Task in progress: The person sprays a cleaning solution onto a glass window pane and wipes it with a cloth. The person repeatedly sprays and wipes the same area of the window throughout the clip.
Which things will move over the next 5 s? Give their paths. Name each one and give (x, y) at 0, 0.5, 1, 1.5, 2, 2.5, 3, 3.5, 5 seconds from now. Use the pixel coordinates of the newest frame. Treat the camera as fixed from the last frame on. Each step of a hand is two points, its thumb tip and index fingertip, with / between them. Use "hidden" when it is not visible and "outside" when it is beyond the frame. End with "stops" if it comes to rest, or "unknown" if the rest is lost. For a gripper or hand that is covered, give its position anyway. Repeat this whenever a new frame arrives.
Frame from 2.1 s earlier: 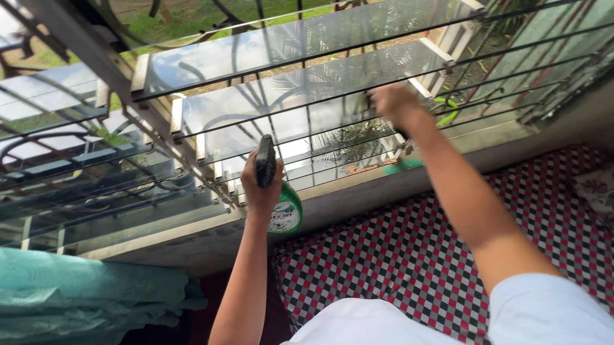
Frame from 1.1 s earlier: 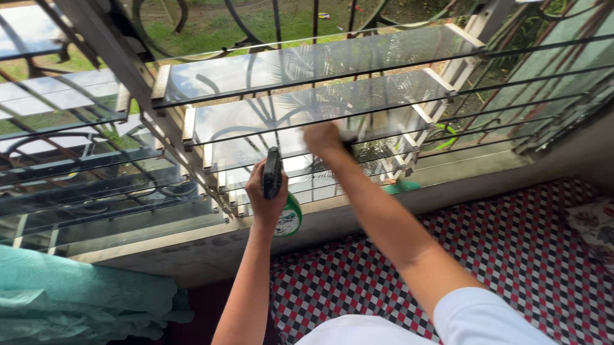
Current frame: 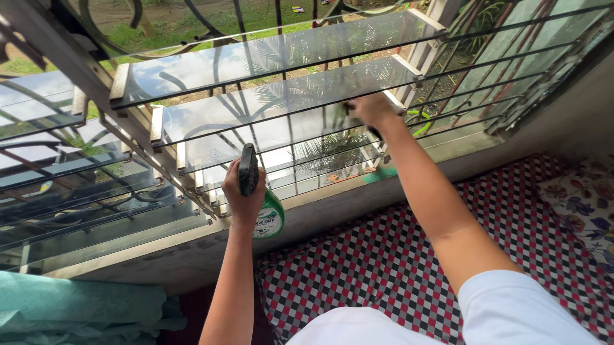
green spray bottle with black trigger: (260, 199) (228, 210) (203, 227) (206, 226) (203, 229) (204, 230) (207, 227) (206, 225) (212, 221)
dark wiping cloth: (365, 115) (237, 135) (323, 126) (210, 152) (215, 144) (205, 146) (203, 161) (324, 129) (366, 115)
left hand: (259, 168)/(251, 160) (221, 177)/(208, 164) (188, 195)/(167, 182) (189, 192)/(178, 183) (185, 194)/(180, 189) (187, 195)/(181, 189) (186, 193)/(182, 190) (185, 194)/(180, 192) (195, 192)/(184, 182)
right hand: (345, 113)/(345, 106) (236, 136)/(224, 133) (298, 121)/(298, 121) (214, 156)/(189, 156) (192, 149)/(187, 149) (193, 153)/(183, 151) (198, 169)/(174, 178) (315, 129)/(297, 126) (355, 106)/(351, 103)

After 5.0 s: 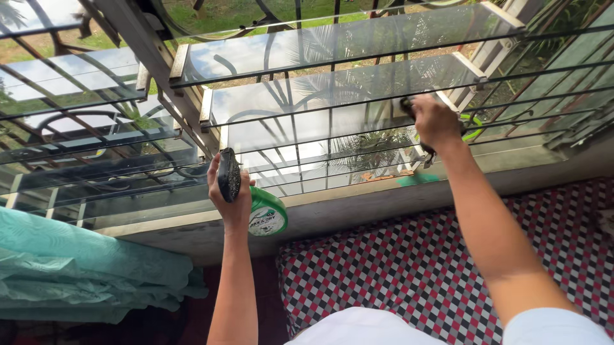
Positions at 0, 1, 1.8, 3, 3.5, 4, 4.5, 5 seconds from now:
green spray bottle with black trigger: (255, 201) (263, 194) (263, 193) (273, 198) (257, 198) (256, 203) (257, 202) (247, 200)
dark wiping cloth: (422, 119) (373, 123) (361, 122) (364, 125) (436, 114) (280, 129) (340, 123) (345, 129)
left hand: (244, 171)/(235, 160) (250, 165)/(233, 152) (248, 163)/(232, 151) (266, 168)/(248, 148) (248, 167)/(227, 148) (244, 171)/(221, 152) (248, 170)/(229, 150) (235, 172)/(232, 168)
right hand: (412, 108)/(408, 105) (352, 110)/(350, 110) (361, 116)/(358, 119) (335, 113)/(334, 113) (413, 100)/(409, 92) (283, 132)/(268, 125) (331, 123)/(317, 120) (335, 137)/(322, 131)

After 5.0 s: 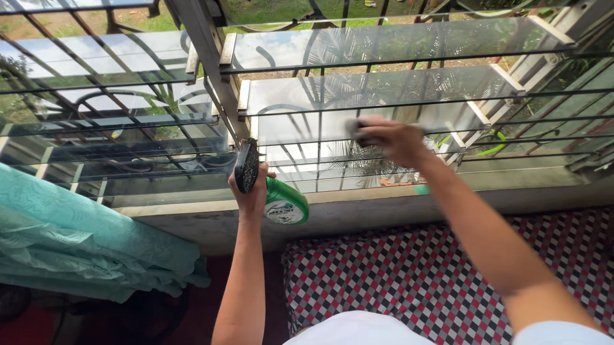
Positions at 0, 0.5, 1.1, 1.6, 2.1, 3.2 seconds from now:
dark wiping cloth: (376, 133) (290, 140) (286, 140) (454, 130) (303, 125) (285, 138)
left hand: (265, 164)/(262, 160) (272, 163)/(272, 160) (266, 167)/(264, 157) (269, 168)/(266, 164) (273, 170)/(257, 144) (271, 174)/(269, 164)
right hand: (365, 140)/(353, 133) (293, 144)/(277, 144) (281, 145)/(265, 147) (435, 119)/(434, 117) (274, 118)/(275, 118) (280, 141)/(267, 141)

